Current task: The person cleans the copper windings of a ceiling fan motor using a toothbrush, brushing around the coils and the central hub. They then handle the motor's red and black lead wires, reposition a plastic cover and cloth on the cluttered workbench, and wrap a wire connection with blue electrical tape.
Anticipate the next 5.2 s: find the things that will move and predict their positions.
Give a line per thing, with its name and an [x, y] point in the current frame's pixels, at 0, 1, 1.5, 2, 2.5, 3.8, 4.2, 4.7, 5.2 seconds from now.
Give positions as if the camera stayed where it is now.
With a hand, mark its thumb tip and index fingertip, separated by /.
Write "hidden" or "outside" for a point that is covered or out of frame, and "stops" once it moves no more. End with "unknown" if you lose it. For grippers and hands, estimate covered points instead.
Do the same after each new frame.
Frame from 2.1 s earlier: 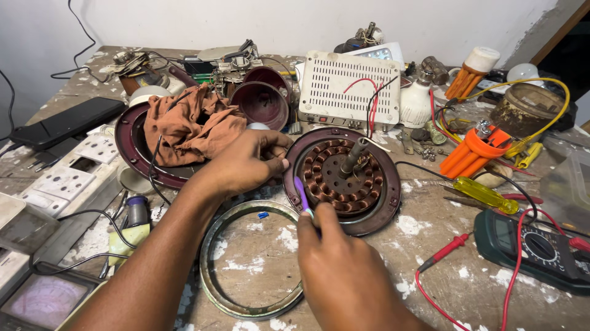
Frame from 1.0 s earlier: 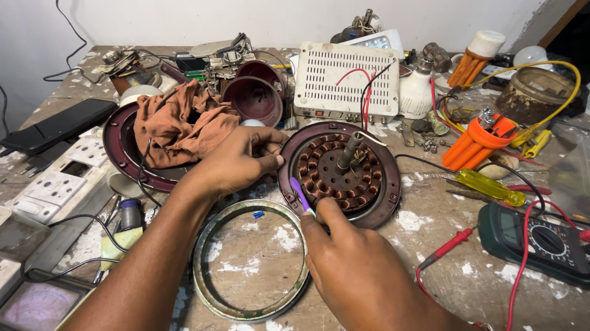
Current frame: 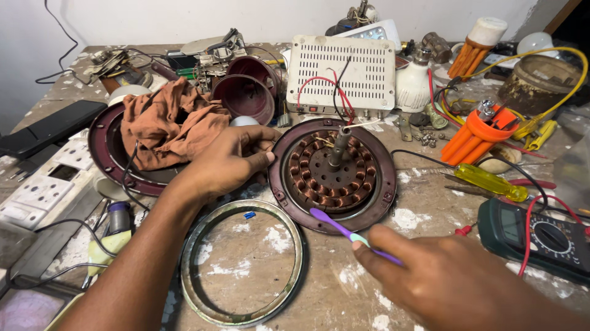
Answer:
purple and mint toothbrush: [357, 238] [394, 213] [413, 149] [365, 116] [369, 135] [459, 144] [392, 223] [337, 201] [369, 211]
maroon fan motor with copper windings: [332, 176] [314, 170] [305, 177] [318, 161] [321, 169] [318, 140] [334, 146] stops
left hand: [276, 159]/[285, 142] [261, 145]/[264, 129] [245, 152]/[235, 154] [250, 135]/[243, 149] [260, 152]/[250, 152] [257, 132]/[266, 117] [271, 140]/[279, 121] stops
right hand: [402, 288]/[368, 247] [426, 222]/[405, 204] [434, 164]/[416, 145] [374, 132]/[386, 136] [372, 149]/[379, 156] [474, 148]/[462, 151] [408, 246]/[408, 221] [367, 233]/[352, 194] [404, 239]/[379, 205]

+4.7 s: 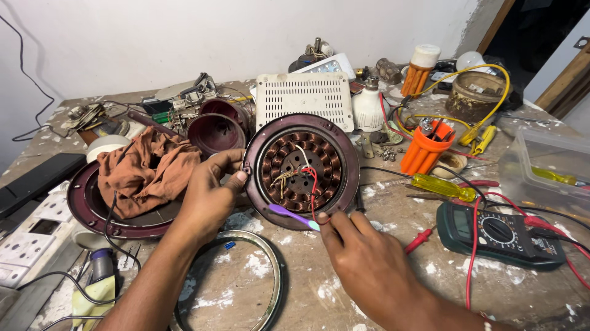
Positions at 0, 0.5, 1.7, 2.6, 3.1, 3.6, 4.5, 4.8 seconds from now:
purple and mint toothbrush: [313, 225] [344, 231] [356, 219] [338, 220] [350, 210] [357, 201] [367, 175] [353, 179]
right hand: [344, 252]/[326, 218] [378, 254]/[352, 225] [390, 239]/[357, 211] [373, 235]/[341, 206] [385, 220]/[351, 202] [392, 212]/[359, 191] [404, 179]/[368, 160] [384, 176]/[351, 166]

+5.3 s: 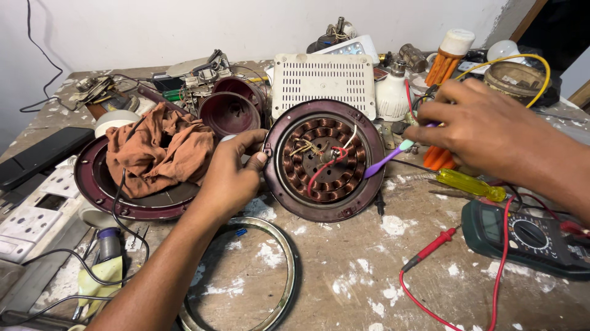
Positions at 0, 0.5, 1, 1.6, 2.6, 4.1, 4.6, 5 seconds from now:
purple and mint toothbrush: [406, 145] [426, 151] [393, 131] [398, 145] [434, 138] [348, 167] [342, 179] [342, 178]
maroon fan motor with copper windings: [324, 161] [324, 164] [330, 166] [332, 171] [344, 190] [334, 188] [327, 178] [312, 165]
left hand: [266, 157]/[271, 137] [267, 159]/[273, 139] [272, 161]/[277, 140] [277, 157]/[279, 138] [302, 171]/[301, 148] [295, 177]/[282, 183] [286, 168]/[279, 157] [251, 128]/[264, 151]
right hand: [457, 158]/[405, 130] [467, 163]/[433, 134] [379, 138]/[385, 147] [390, 149]/[389, 156] [425, 148]/[422, 169] [347, 173]/[350, 153] [359, 182]/[337, 162] [365, 186]/[326, 160]

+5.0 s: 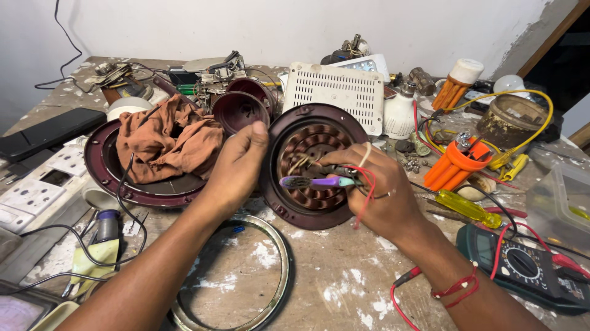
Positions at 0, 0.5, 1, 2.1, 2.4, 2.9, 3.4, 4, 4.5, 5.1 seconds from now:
purple and mint toothbrush: [341, 181] [332, 186] [309, 212] [270, 245] [269, 232] [283, 237] [318, 248] [342, 231] [362, 215] [371, 205]
maroon fan motor with copper windings: [314, 166] [300, 171] [307, 172] [291, 174] [297, 174] [295, 172] [296, 172] [296, 168] [299, 166] [296, 170]
left hand: [262, 126]/[270, 149] [249, 122]/[243, 162] [244, 121]/[236, 163] [230, 125]/[225, 168] [235, 127]/[230, 168] [234, 125]/[229, 167] [235, 124]/[228, 166] stops
right hand: [361, 191]/[328, 162] [340, 190]/[324, 162] [321, 236]/[319, 220] [279, 278]/[283, 250] [276, 265]/[280, 238] [295, 266]/[289, 245] [331, 275]/[321, 253] [363, 251]/[348, 238] [374, 221]/[362, 213] [386, 211]/[369, 196]

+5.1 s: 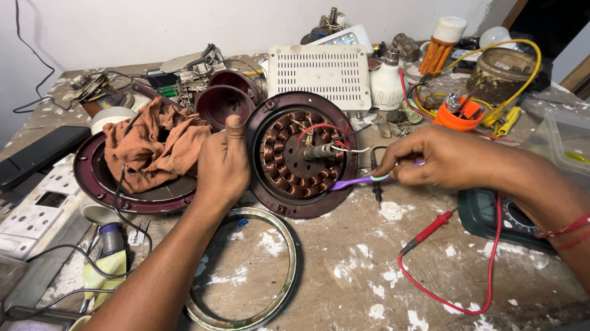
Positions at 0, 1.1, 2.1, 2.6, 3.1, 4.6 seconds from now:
purple and mint toothbrush: [379, 177] [381, 180] [365, 207] [382, 175] [379, 109] [296, 62]
maroon fan motor with copper windings: [301, 154] [295, 158] [293, 158] [295, 157] [295, 155] [289, 151]
left hand: [236, 118]/[236, 158] [232, 119]/[232, 158] [231, 119]/[230, 160] [229, 119]/[232, 157] [229, 118]/[232, 155] [227, 111]/[235, 145]
right hand: [394, 182]/[376, 169] [391, 196]/[378, 181] [380, 222]/[365, 206] [399, 185]/[385, 169] [397, 113]/[388, 96] [321, 58]/[322, 47]

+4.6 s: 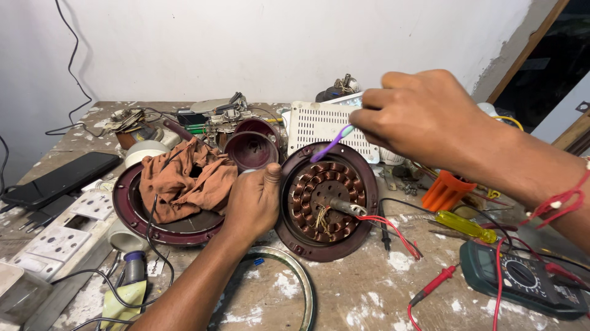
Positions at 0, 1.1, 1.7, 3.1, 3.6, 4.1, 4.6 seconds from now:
purple and mint toothbrush: [347, 131] [392, 143] [349, 185] [345, 186] [356, 182] [413, 181] [370, 271]
maroon fan motor with copper windings: [325, 200] [328, 205] [334, 206] [334, 235] [333, 199] [334, 202] [332, 208]
left hand: [278, 163]/[273, 190] [277, 167]/[267, 201] [284, 167]/[269, 206] [301, 177]/[292, 201] [301, 169]/[286, 183] [316, 181]/[285, 187] [313, 187]/[282, 191]
right hand: [369, 131]/[369, 122] [397, 162]/[401, 152] [356, 216]/[358, 197] [350, 210]/[348, 202] [355, 199]/[353, 187] [433, 194]/[426, 177] [393, 285]/[390, 266]

